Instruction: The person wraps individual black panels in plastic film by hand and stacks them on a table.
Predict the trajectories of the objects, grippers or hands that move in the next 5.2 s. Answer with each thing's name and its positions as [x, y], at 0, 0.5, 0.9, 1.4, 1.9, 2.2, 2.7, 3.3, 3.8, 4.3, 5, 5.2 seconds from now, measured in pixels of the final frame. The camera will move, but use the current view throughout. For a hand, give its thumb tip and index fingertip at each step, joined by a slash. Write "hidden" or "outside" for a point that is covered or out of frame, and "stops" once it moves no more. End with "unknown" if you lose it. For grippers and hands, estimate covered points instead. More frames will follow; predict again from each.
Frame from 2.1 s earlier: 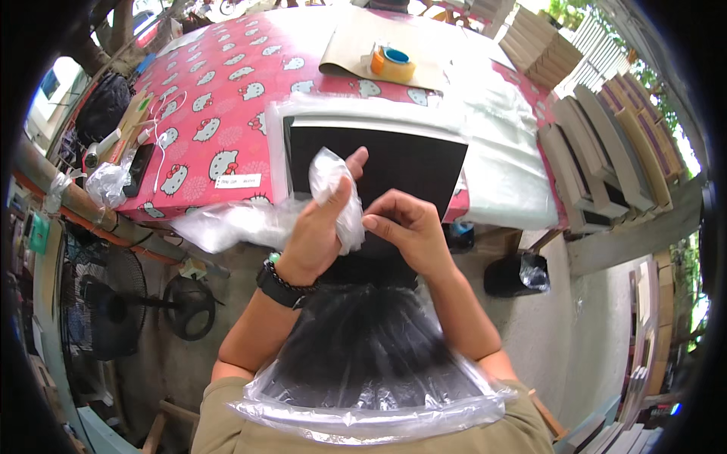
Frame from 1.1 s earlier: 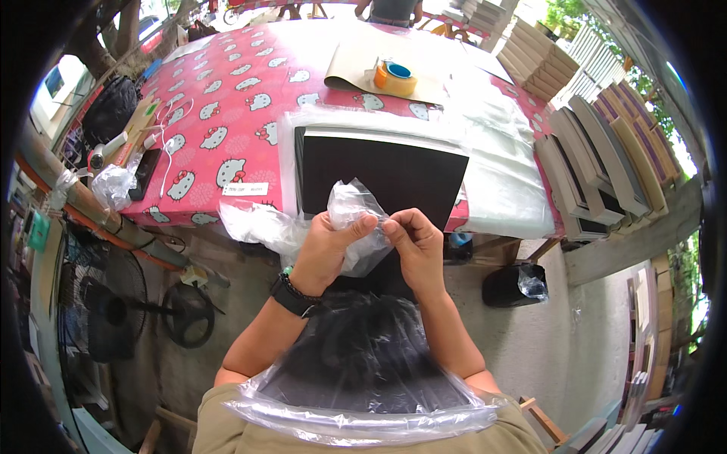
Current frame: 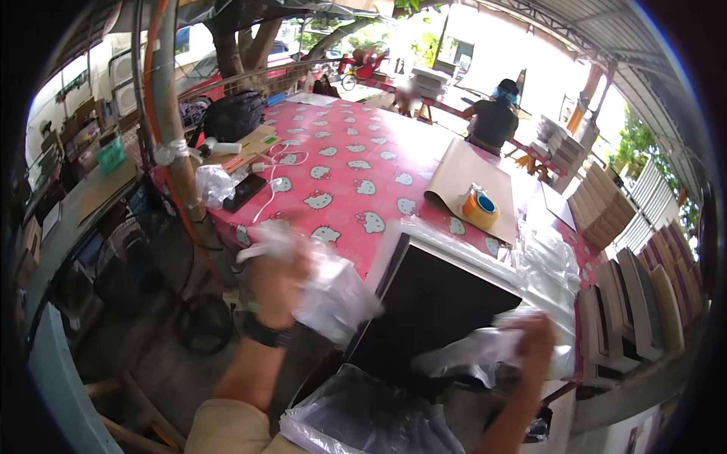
bunch of clear plastic bags: [318, 284] [340, 276] [384, 335] [370, 274] [373, 314] [373, 318] [362, 323] [337, 334] [326, 339] [358, 280] [429, 301] [426, 298]
clear plastic bag: [483, 350] [423, 355] [472, 386] [474, 359] [485, 333] [486, 328] [500, 357] [398, 366] [378, 430] [445, 433] stops
black panel with white back: [432, 312] [432, 312] [432, 312] [432, 312] [459, 315] [458, 315] [471, 361] [394, 367] [377, 429] [446, 434] stops
left hand: [298, 254]/[304, 244] [343, 273]/[366, 285] [362, 345]/[392, 345] [388, 277]/[393, 251] [387, 268]/[406, 237] [381, 268]/[401, 234] [369, 271]/[372, 263] [331, 353]/[329, 340] [332, 363]/[333, 348] [349, 232]/[357, 214] [460, 308]/[458, 309] [446, 305]/[444, 303]
right hand: [528, 324]/[519, 323] [455, 432]/[447, 429] [558, 393]/[545, 369] [528, 333]/[525, 319] [510, 315]/[529, 294] [504, 315]/[521, 295] [528, 360]/[526, 366] [436, 414]/[433, 405] [460, 428]/[415, 416] [413, 348]/[413, 336] [460, 318]/[459, 323] [458, 318]/[459, 323]

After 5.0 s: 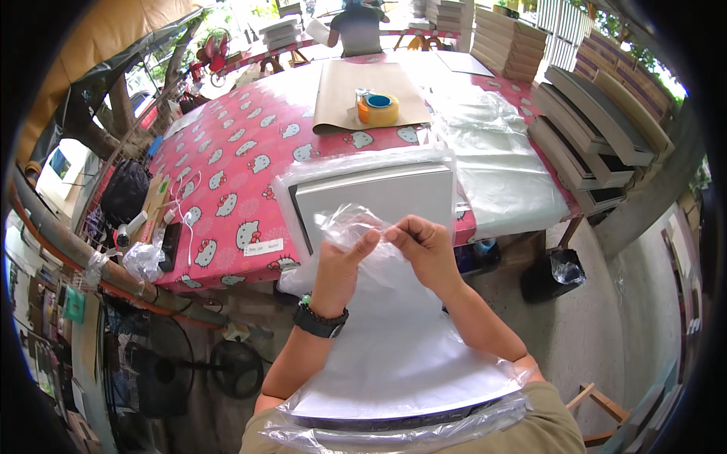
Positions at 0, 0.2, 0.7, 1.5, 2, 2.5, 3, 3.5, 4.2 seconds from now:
bunch of clear plastic bags: [341, 238] [339, 236] [354, 249] [253, 274] [291, 264] [238, 290] [311, 268] [323, 328] [276, 314]
clear plastic bag: hidden hidden hidden [498, 253] [348, 317] [352, 324] [377, 247] [386, 278] [415, 382]
black panel with white back: [381, 221] [381, 221] [381, 221] [381, 221] [381, 221] [381, 221] [380, 253] [387, 278] [419, 380]
left hand: [373, 227]/[376, 227] [363, 230]/[363, 229] [357, 235]/[364, 231] [190, 284]/[193, 276] [253, 272]/[285, 252] [226, 271]/[253, 257] [293, 232]/[288, 205] [312, 293]/[320, 290] [228, 284]/[214, 277]
right hand: [387, 234]/[392, 238] [386, 235]/[391, 238] [387, 236]/[393, 237] [572, 182]/[563, 191] [426, 345]/[421, 339] [475, 338]/[463, 332] [459, 202]/[457, 183] [461, 265]/[454, 259] [488, 267]/[464, 267]

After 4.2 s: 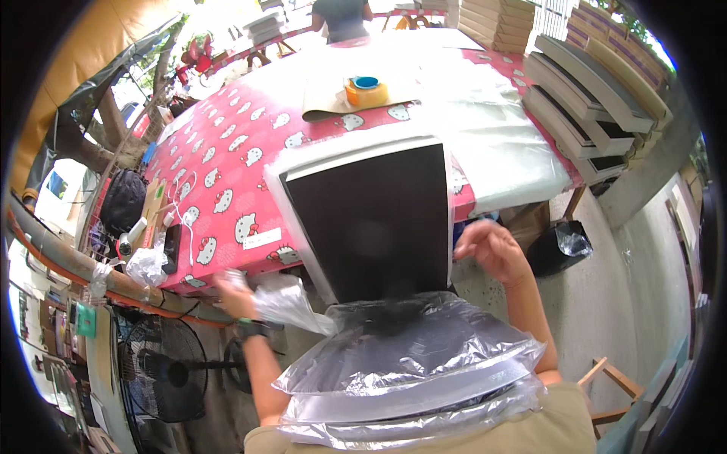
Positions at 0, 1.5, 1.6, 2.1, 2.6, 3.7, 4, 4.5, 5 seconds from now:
bunch of clear plastic bags: [282, 304] [382, 257] [366, 285] [292, 273] [320, 254] [332, 302] [360, 325] [317, 304] [239, 259]
clear plastic bag: hidden hidden [386, 239] [461, 205] [349, 302] [390, 227] [379, 249] [396, 326] [409, 358]
black panel with white back: [375, 221] [375, 221] [375, 221] [375, 221] [375, 221] [394, 244] [377, 250] [395, 326] [409, 358]
left hand: [232, 278]/[218, 273] [338, 216]/[366, 231] [304, 235]/[330, 269] [194, 270]/[200, 261] [233, 265]/[254, 248] [272, 237]/[277, 229] [319, 301]/[325, 291] [293, 296]/[281, 286] [188, 230]/[214, 210]
right hand: [490, 241]/[465, 242] [395, 206]/[399, 215] [426, 177]/[415, 189] [530, 166]/[517, 181] [463, 345]/[447, 341] [477, 198]/[475, 199] [471, 259]/[464, 257] [460, 262]/[462, 259] [417, 313]/[412, 312]

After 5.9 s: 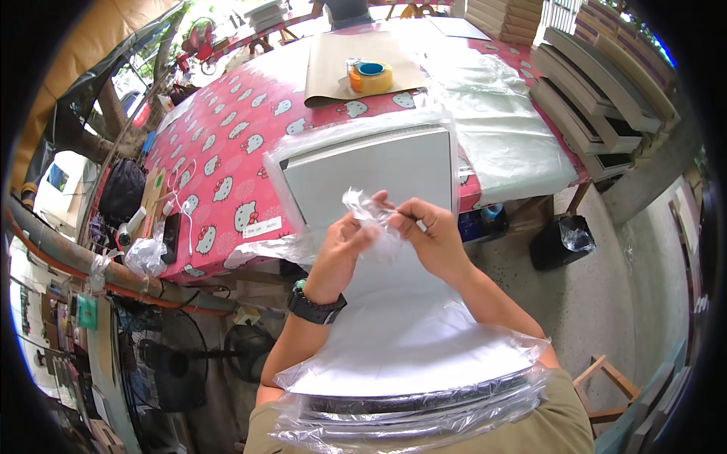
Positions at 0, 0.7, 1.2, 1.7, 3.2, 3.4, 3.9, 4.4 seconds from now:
clear plastic bag: hidden [401, 243] [334, 280] [341, 263] [400, 325] [396, 339] [414, 370] [413, 369]
black panel with white back: [375, 193] [375, 193] [375, 193] [375, 193] [400, 325] [396, 339] [414, 369] [414, 369]
left hand: [369, 221]/[385, 199] [314, 246]/[320, 235] [279, 247]/[296, 229] [225, 241]/[239, 216] [338, 302]/[340, 307] [340, 302]/[338, 309] [333, 299]/[330, 300] [350, 318]/[351, 310]
right hand: [394, 218]/[396, 222] [483, 172]/[477, 178] [413, 296]/[408, 293] [456, 271]/[437, 272] [471, 232]/[467, 226] [486, 323]/[413, 294] [431, 365]/[398, 347] [461, 283]/[455, 285]

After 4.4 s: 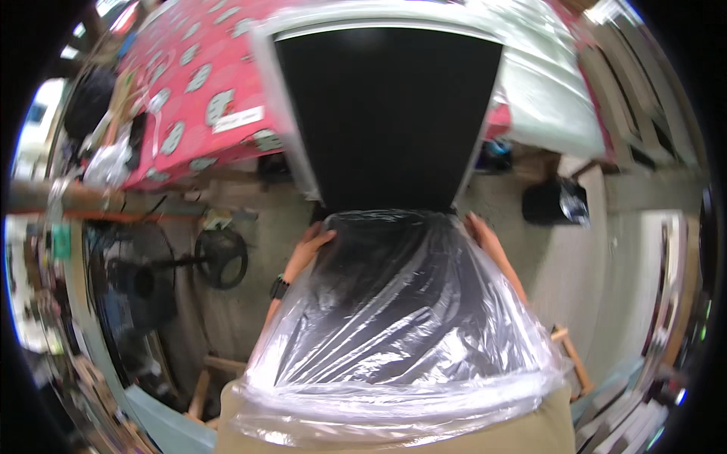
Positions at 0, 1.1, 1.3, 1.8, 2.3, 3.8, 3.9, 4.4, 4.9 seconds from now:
clear plastic bag: [398, 306] [388, 293] [388, 293] [419, 279] [423, 283] [391, 286] [391, 287] [400, 303] [400, 303]
bunch of clear plastic bags: hidden hidden hidden hidden hidden [546, 98] [561, 103] [528, 196] [382, 135]
black panel with white back: [398, 306] [388, 293] [388, 293] [419, 279] [417, 281] [391, 286] [391, 287] [400, 303] [400, 303]
left hand: [331, 232]/[333, 223] [166, 234]/[158, 229] [113, 255]/[102, 248] [123, 256]/[97, 238] [122, 280]/[103, 257] [356, 260]/[372, 243] [352, 240]/[355, 223] [441, 212]/[445, 162] [354, 120]/[368, 117]
right hand: [462, 217]/[453, 216] [489, 202]/[486, 197] [482, 190]/[478, 186] [463, 217]/[460, 212] [458, 218]/[454, 214] [564, 117]/[559, 116] [589, 119]/[584, 118] [439, 146]/[443, 110] [425, 101]/[422, 81]

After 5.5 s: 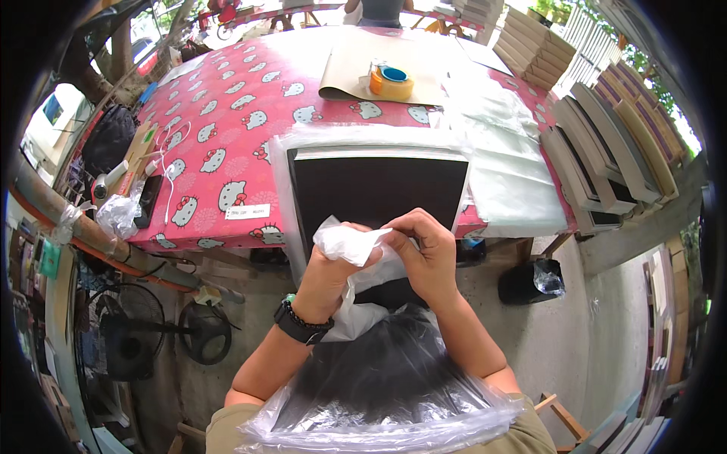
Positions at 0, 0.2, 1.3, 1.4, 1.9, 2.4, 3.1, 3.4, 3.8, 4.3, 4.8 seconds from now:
bunch of clear plastic bags: [358, 259] [357, 268] [224, 267] [235, 251] [299, 299] [294, 258] [289, 311] [303, 304] [285, 286] [336, 271] [348, 243]
clear plastic bag: hidden hidden [406, 239] [424, 239] [426, 310] [382, 237] [379, 250] [385, 333] [403, 355] [396, 377] [396, 377]
black panel with white back: [381, 210] [381, 210] [381, 210] [381, 210] [381, 210] [375, 228] [376, 249] [384, 333] [398, 354] [396, 377] [396, 377]
left hand: [375, 247]/[374, 234] [369, 245]/[370, 233] [189, 248]/[188, 226] [317, 277]/[309, 240] [271, 314]/[319, 295] [290, 185]/[289, 155] [298, 274]/[307, 267] [313, 303]/[305, 291] [288, 285]/[280, 280] [314, 179]/[351, 172] [372, 228]/[371, 220]
right hand: [388, 228]/[392, 228] [381, 234]/[386, 238] [465, 236]/[459, 224] [377, 266]/[370, 244] [505, 339]/[474, 335] [475, 191]/[473, 169] [460, 272]/[452, 266] [430, 310]/[430, 304] [483, 321]/[446, 322] [368, 261]/[366, 251] [384, 231]/[388, 232]

